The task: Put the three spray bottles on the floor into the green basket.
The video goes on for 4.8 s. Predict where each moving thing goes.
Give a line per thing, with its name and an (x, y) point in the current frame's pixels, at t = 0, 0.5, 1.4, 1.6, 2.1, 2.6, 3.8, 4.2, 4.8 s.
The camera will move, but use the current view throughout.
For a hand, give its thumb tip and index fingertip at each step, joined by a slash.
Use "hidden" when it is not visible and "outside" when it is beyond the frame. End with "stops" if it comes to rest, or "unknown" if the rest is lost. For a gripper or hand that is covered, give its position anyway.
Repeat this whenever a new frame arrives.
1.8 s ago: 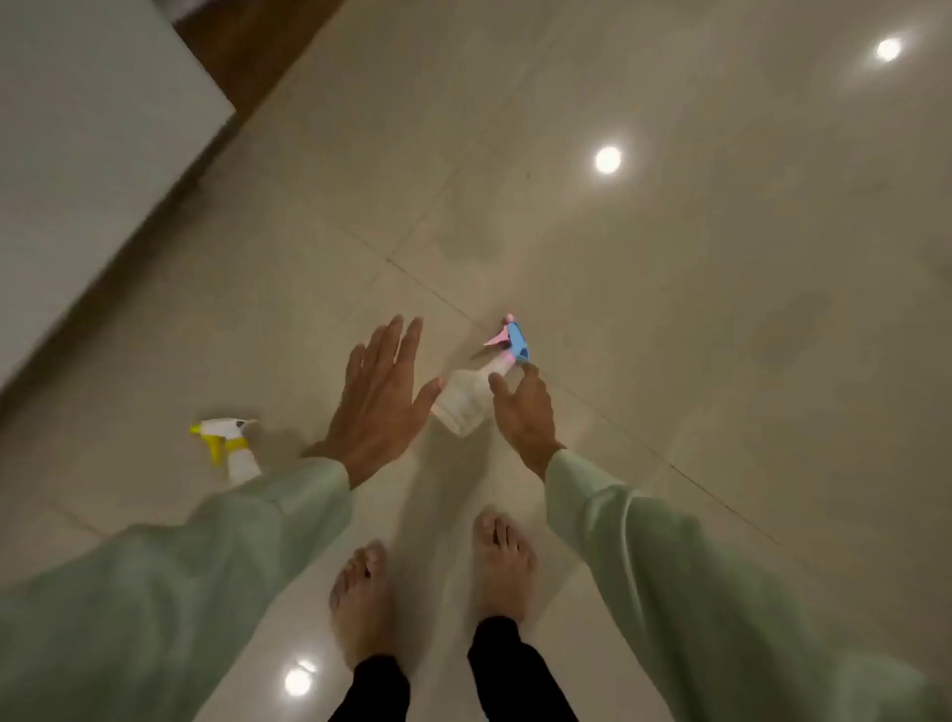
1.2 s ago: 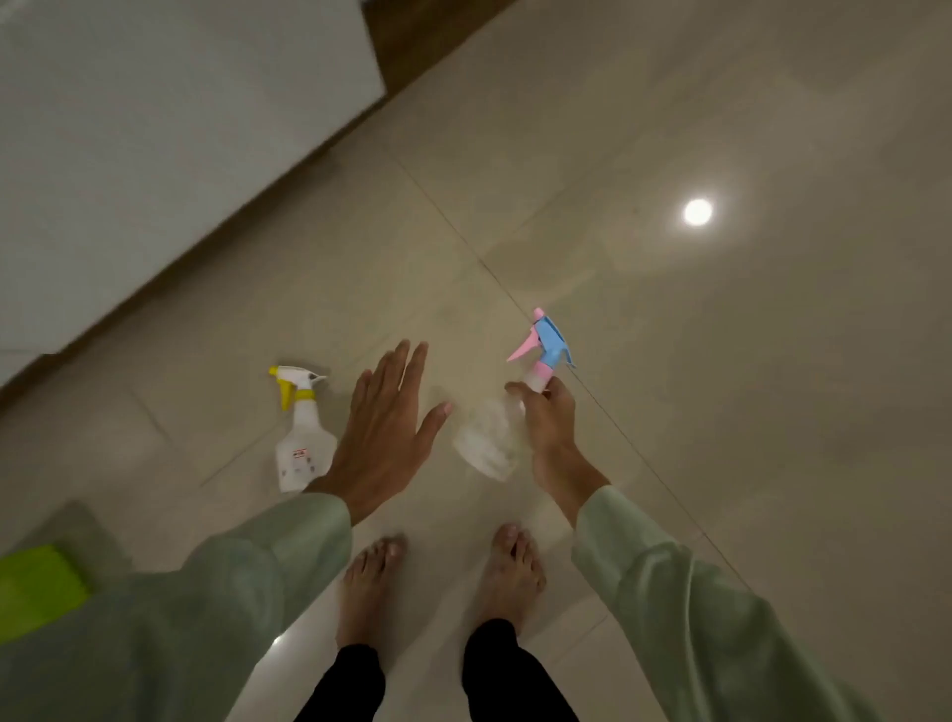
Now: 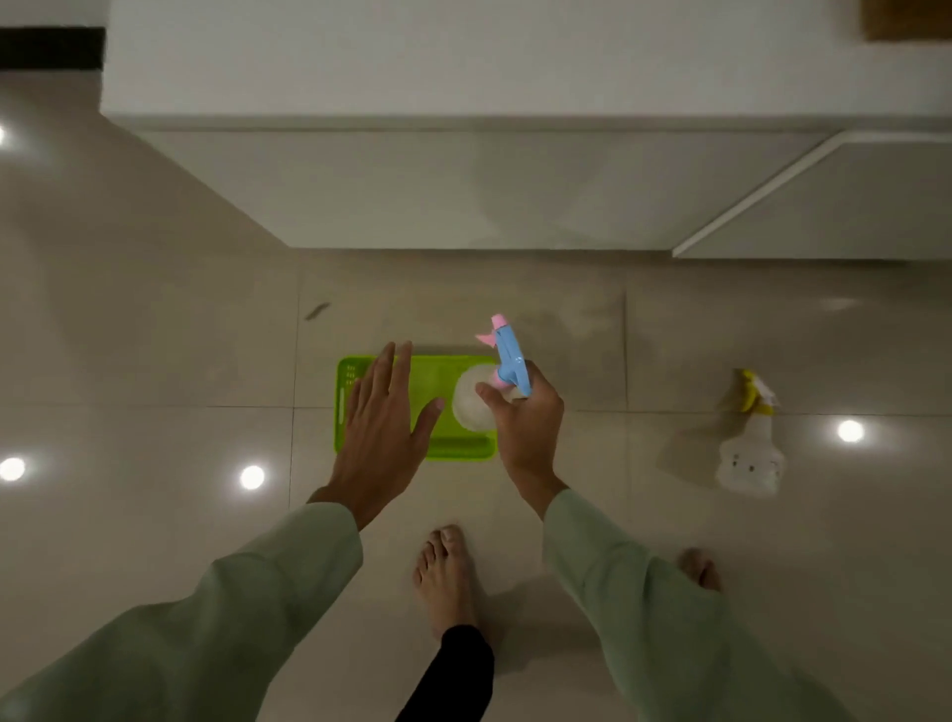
spray bottle with blue and pink trigger: (489, 386) (457, 389) stops
spray bottle with yellow and white trigger: (753, 444) (753, 444) (753, 444) (753, 444) (754, 452) (723, 435) (371, 390) stops
left hand: (438, 398)/(403, 344) (423, 392)/(401, 349) (779, 435)/(763, 377) (792, 438)/(775, 389) (753, 428)/(736, 387) (644, 418)/(622, 353) (314, 404)/(299, 363) (290, 357)/(268, 299) outside
right hand: (480, 388)/(496, 378) (445, 397)/(464, 388) (811, 453)/(837, 432) (794, 443)/(817, 435) (757, 435)/(756, 432) (719, 419)/(726, 392) (356, 404)/(387, 381) (344, 378)/(384, 337) outside

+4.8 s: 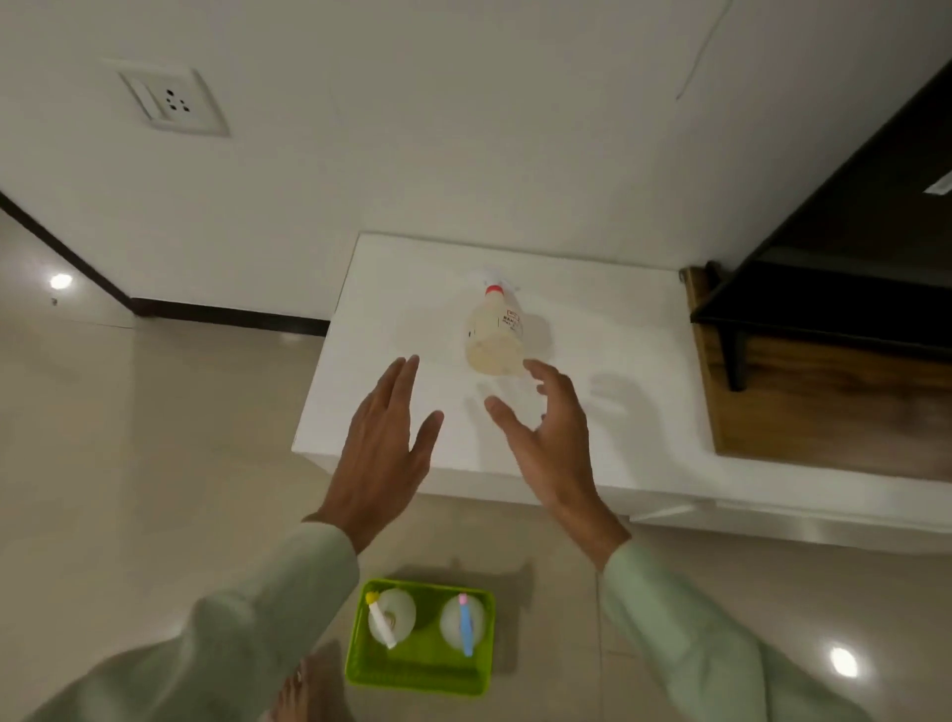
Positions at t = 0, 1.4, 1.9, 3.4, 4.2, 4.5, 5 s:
spray bottle with white trigger and red collar: (494, 330) (474, 518) (432, 665) (412, 662) stops
left hand: (439, 408)/(413, 353) (421, 521)/(408, 462) (389, 630)/(384, 578) (382, 628)/(377, 604) (385, 632)/(369, 594) (386, 626)/(368, 588) (381, 630)/(362, 594)
right hand: (492, 399)/(525, 360) (454, 509)/(491, 480) (421, 657)/(447, 643) (416, 652)/(444, 635) (453, 630)/(480, 614) (462, 624)/(475, 630) (404, 661)/(429, 649)

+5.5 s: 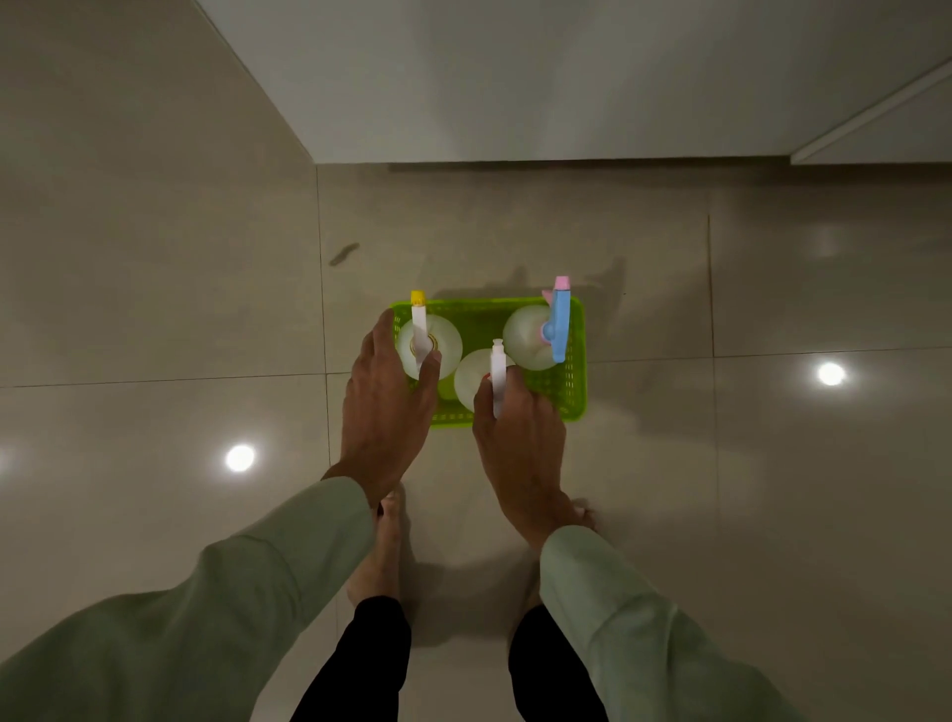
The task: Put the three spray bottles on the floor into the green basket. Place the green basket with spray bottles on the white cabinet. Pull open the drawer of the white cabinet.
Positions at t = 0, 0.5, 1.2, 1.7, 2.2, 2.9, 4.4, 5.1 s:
spray bottle with blue and pink trigger: (540, 333) (540, 333) (543, 332) (748, 154) hidden outside stops
spray bottle with yellow and white trigger: (427, 342) (427, 342) (426, 344) (422, 168) hidden outside stops
spray bottle with white trigger and red collar: (488, 380) (491, 381) (490, 383) (609, 294) hidden outside stops
green plastic basket: (488, 360) (488, 360) (488, 362) (628, 210) hidden outside outside outside
white cabinet drawer: (553, 71) (553, 71) (553, 71) (553, 71) (553, 71) (553, 71) (596, 146) (669, 176)
left hand: (434, 349)/(392, 307) (394, 351)/(369, 319) (396, 376)/(389, 328) (332, 257)/(317, 99) unknown
right hand: (487, 385)/(498, 388) (594, 365)/(604, 356) (586, 388)/(577, 359) (850, 301)/(821, 218) unknown

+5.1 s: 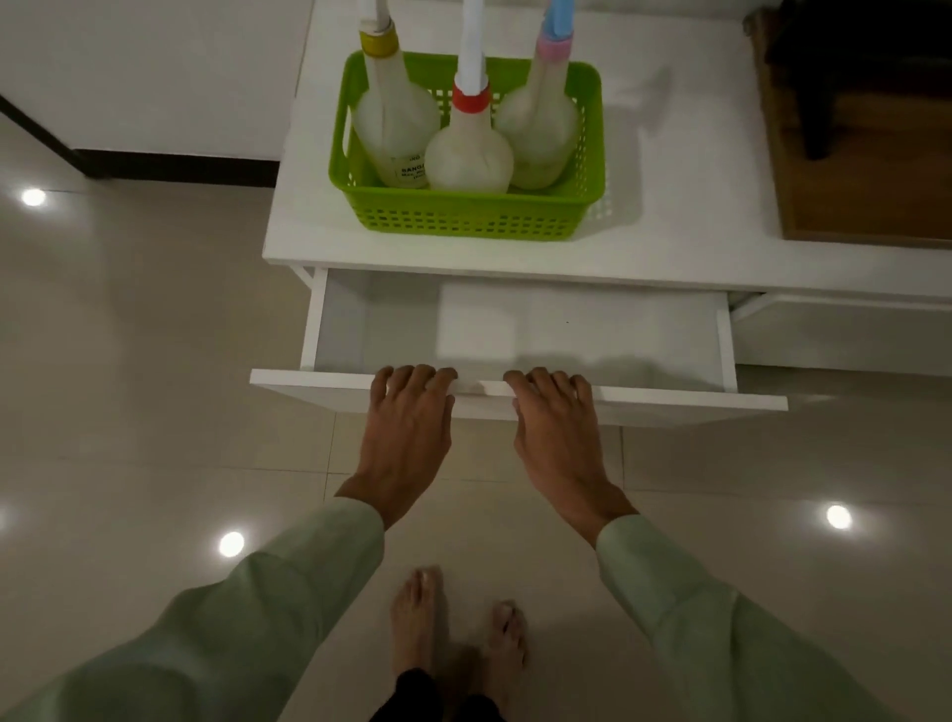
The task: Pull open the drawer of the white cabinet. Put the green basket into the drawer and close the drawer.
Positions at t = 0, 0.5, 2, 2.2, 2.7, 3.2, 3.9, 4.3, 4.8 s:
spray bottle with blue and pink trigger: (541, 112) (541, 112) (596, 126) (636, 212) (593, 358) (559, 379) stops
spray bottle with yellow and white trigger: (393, 112) (393, 112) (412, 139) (434, 218) (455, 356) (458, 381) (464, 373) stops
spray bottle with white trigger and red collar: (470, 137) (470, 137) (506, 190) (535, 284) (525, 407) (511, 420) (515, 413) stops
green plastic basket: (469, 156) (469, 156) (497, 174) (526, 263) (521, 388) (509, 404) (514, 399) stops
white cabinet drawer: (518, 390) (517, 472) (508, 495) (508, 495) (508, 495) (508, 495) (508, 495) (507, 487) (511, 389)
left hand: (448, 397)/(450, 373) (426, 517)/(441, 485) (345, 187)/(357, 137) (375, 282)/(377, 216) (411, 406)/(416, 359) (425, 419)/(422, 386) (470, 465)/(455, 435) (458, 525)/(471, 491) (481, 397)/(470, 294)
right hand: (532, 414)/(513, 382) (532, 526)/(509, 485) (637, 219)/(621, 197) (671, 297)/(654, 273) (632, 424)/(620, 398) (590, 411)/(587, 402) (557, 479)/(566, 441) (555, 508)/(553, 491) (557, 409)/(564, 316)

